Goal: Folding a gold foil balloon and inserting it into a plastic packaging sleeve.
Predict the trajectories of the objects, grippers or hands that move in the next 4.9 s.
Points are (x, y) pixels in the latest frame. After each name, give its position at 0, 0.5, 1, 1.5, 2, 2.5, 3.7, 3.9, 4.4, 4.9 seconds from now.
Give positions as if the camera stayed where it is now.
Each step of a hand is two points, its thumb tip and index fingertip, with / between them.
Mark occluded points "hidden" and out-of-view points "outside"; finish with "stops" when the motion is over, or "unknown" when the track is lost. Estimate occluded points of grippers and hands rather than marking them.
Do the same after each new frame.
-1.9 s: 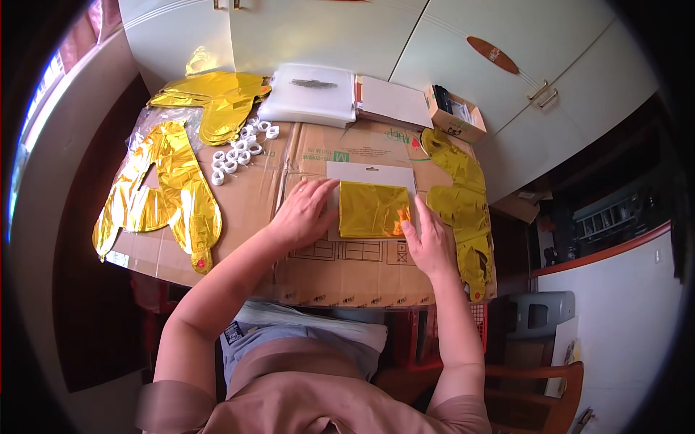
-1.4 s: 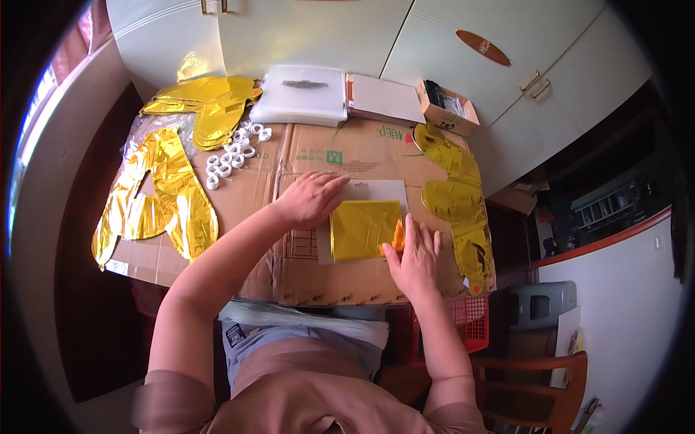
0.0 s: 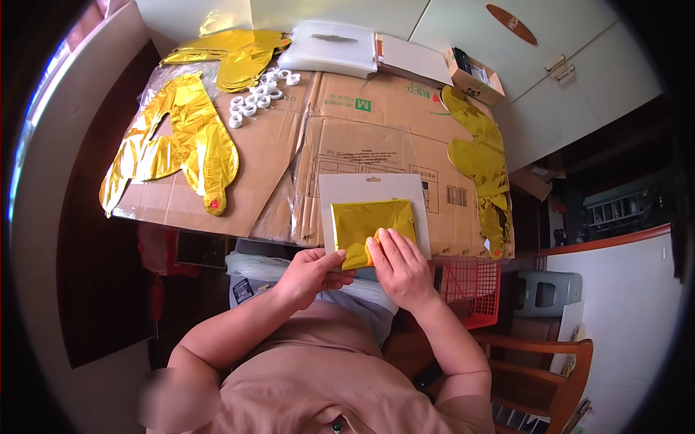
left hand: (341, 249)/(348, 259) (323, 214)/(330, 195) (327, 210)/(328, 202) (327, 217)/(326, 211) (337, 189)/(346, 167) (344, 192)/(352, 172) (351, 204)/(351, 195) (360, 193)/(359, 184) (361, 202)/(363, 190) (347, 202)/(359, 188)
right hand: (378, 261)/(373, 238) (379, 258)/(372, 238) (382, 261)/(373, 241) (381, 262)/(375, 242) (380, 260)/(375, 241) (379, 263)/(373, 244) (373, 257)/(365, 228) (373, 255)/(365, 227) (373, 251)/(366, 219) (376, 241)/(365, 213)

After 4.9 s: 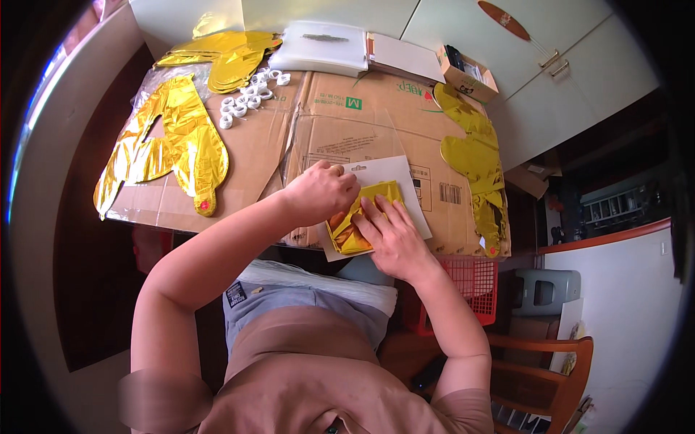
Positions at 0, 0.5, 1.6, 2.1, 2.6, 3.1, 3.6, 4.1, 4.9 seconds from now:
folded gold foil balloon: (366, 218) (361, 201) (357, 203) (364, 227) (360, 224) (341, 229) (330, 231) (335, 231) (328, 204)
white backing card: (368, 207) (360, 192) (353, 194) (361, 217) (355, 214) (341, 221) (333, 221) (337, 220) (335, 189)
clear plastic sleeve with warning text: (347, 153) (331, 143) (316, 144) (338, 166) (333, 168) (331, 181) (324, 183) (325, 190) (323, 161)
left hand: (338, 202)/(351, 188) (325, 193)/(337, 176) (316, 205)/(323, 191) (360, 205)/(361, 196) (349, 215)/(356, 205) (330, 248)/(327, 226) (303, 232)/(312, 221) (321, 256)/(327, 243) (298, 272)/(304, 268)
right hand: (368, 240)/(357, 212) (369, 219)/(354, 197) (362, 223)/(352, 197) (369, 251)/(362, 223) (362, 247)/(357, 217) (355, 250)/(346, 222) (340, 254)/(331, 226) (341, 252)/(333, 225) (302, 188)/(304, 167)

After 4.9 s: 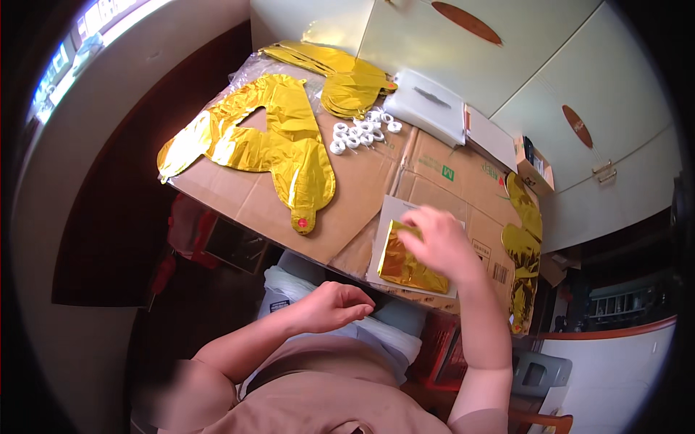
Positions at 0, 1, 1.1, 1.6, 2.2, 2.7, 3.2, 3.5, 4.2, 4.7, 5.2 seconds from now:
folded gold foil balloon: (416, 259) (417, 255) (417, 255) (418, 254) (420, 252) (419, 252) (420, 251) (419, 254) (422, 249) (424, 248) (400, 286)
white backing card: (418, 250) (418, 250) (418, 250) (418, 250) (418, 250) (418, 250) (418, 250) (421, 247) (424, 242) (424, 240) (402, 279)
clear plastic sleeve with warning text: (422, 221) (427, 230) (427, 230) (426, 230) (426, 229) (425, 228) (426, 229) (427, 230) (430, 226) (430, 225) (407, 256)
small white ribbon roll: (338, 146) (445, 309) (431, 300) (417, 285) hidden hidden hidden hidden hidden hidden hidden
left hand: (371, 310)/(371, 307) (385, 270)/(396, 260) (384, 267)/(396, 258) (385, 265)/(405, 252) (390, 257)/(406, 249) (388, 259)/(406, 251) (382, 285)/(407, 255) (379, 300)/(408, 264) (375, 274)/(390, 246) (356, 315)/(362, 309) (381, 316)/(387, 308)
right hand: (398, 238)/(403, 219) (445, 316)/(450, 310) (432, 308)/(437, 301) (416, 302)/(421, 285) (401, 297)/(414, 276) (397, 293)/(414, 272) (429, 300)/(437, 286) (431, 292)/(436, 274) (434, 284)/(442, 269) (419, 301)/(460, 270) (430, 319)/(436, 305)

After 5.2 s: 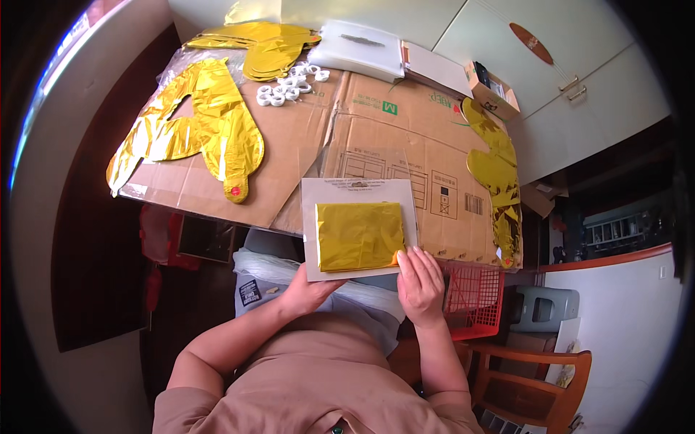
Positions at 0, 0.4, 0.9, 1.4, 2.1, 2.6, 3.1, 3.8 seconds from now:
folded gold foil balloon: (359, 237) (361, 228) (353, 224) (354, 214) (351, 197) (349, 196) (354, 194) (366, 183)
white backing card: (359, 229) (361, 218) (354, 217) (356, 208) (352, 193) (350, 191) (354, 188) (368, 178)
clear plastic sleeve with warning text: (358, 203) (361, 195) (354, 199) (354, 196) (352, 194) (350, 193) (354, 190) (368, 180)
left hand: (346, 274)/(352, 264) (348, 255)/(354, 241) (345, 250)/(353, 242) (344, 251)/(356, 247) (339, 254)/(353, 258) (340, 297)/(342, 298) (353, 218)/(351, 172) (357, 230)/(376, 206)
right hand: (402, 267)/(403, 250) (404, 262)/(401, 247) (388, 267)/(390, 245) (363, 262)/(363, 250) (358, 248)/(360, 229) (353, 240)/(352, 221) (368, 238)/(369, 224) (484, 139)/(485, 139)

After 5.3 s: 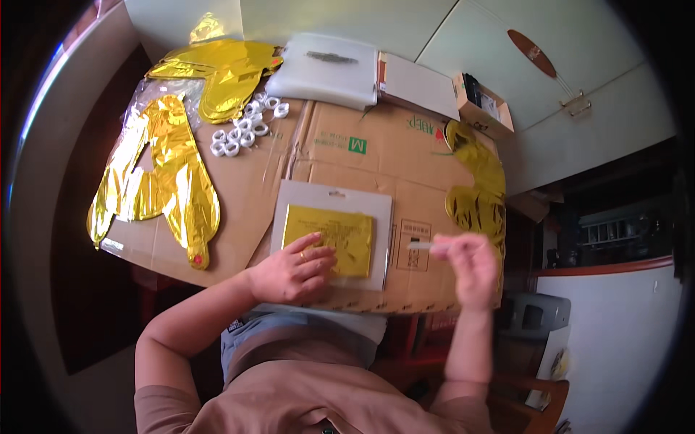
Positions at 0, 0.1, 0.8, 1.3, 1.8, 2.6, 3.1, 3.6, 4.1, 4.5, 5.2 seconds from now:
folded gold foil balloon: (328, 241) (328, 241) (328, 241) (328, 241) (328, 241) (335, 251) (333, 251) (333, 250) (334, 249) (331, 252) (332, 257)
white backing card: (331, 234) (331, 234) (331, 234) (331, 234) (331, 234) (337, 245) (335, 245) stops
clear plastic sleeve with warning text: (331, 237) (331, 237) (331, 237) (331, 237) (331, 237) (336, 247) (334, 248) stops
thin white straw: (426, 246) (407, 288) (372, 277) (373, 259) (377, 274) stops
clear adhesive backing strip: hidden hidden hidden hidden hidden hidden hidden hidden (320, 360) (378, 358) hidden
left hand: (318, 287)/(324, 275) (318, 284)/(325, 272) (325, 277)/(327, 273) (325, 283)/(326, 276) (318, 276)/(326, 236) (348, 295)/(372, 283) (347, 297)/(371, 284) unknown
right hand: (454, 244)/(456, 237) (424, 292)/(428, 286) (372, 295)/(371, 287) (375, 276)/(377, 263) (381, 286)/(385, 275) (384, 308)/(389, 299) (385, 309)/(390, 311) (389, 311)/(396, 308) (348, 390)/(352, 389) (398, 357)/(402, 359) (372, 306)/(374, 291)

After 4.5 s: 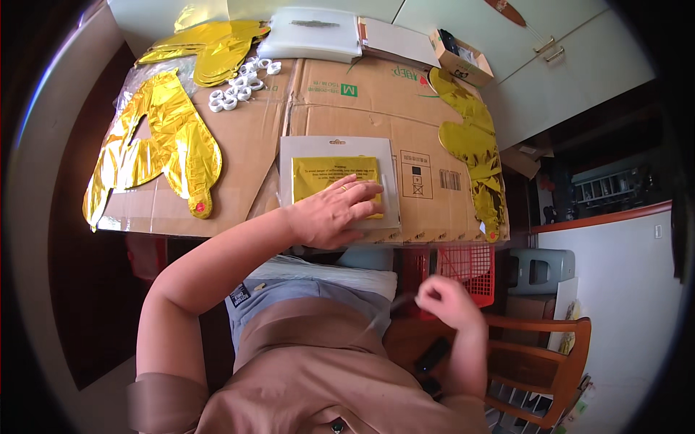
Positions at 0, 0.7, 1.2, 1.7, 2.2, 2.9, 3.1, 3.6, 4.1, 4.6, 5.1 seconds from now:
left hand: (358, 234)/(378, 215) (311, 284)/(318, 273) (299, 251)/(315, 220) (298, 249)/(297, 236) (291, 243)/(286, 239) (333, 266)/(356, 239) (356, 267)/(370, 225) (347, 273)/(360, 220) (319, 262)/(318, 209) (306, 259)/(301, 208) (291, 256)/(298, 259)
right hand: (419, 299)/(423, 300) (382, 257)/(382, 242) (393, 260)/(396, 216) (383, 255)/(386, 232) (385, 245)/(390, 238) (388, 237)/(396, 203) (389, 239)/(399, 199) (370, 233)/(390, 188) (346, 257)/(369, 210) (368, 251)/(399, 213) (399, 235)/(413, 244)

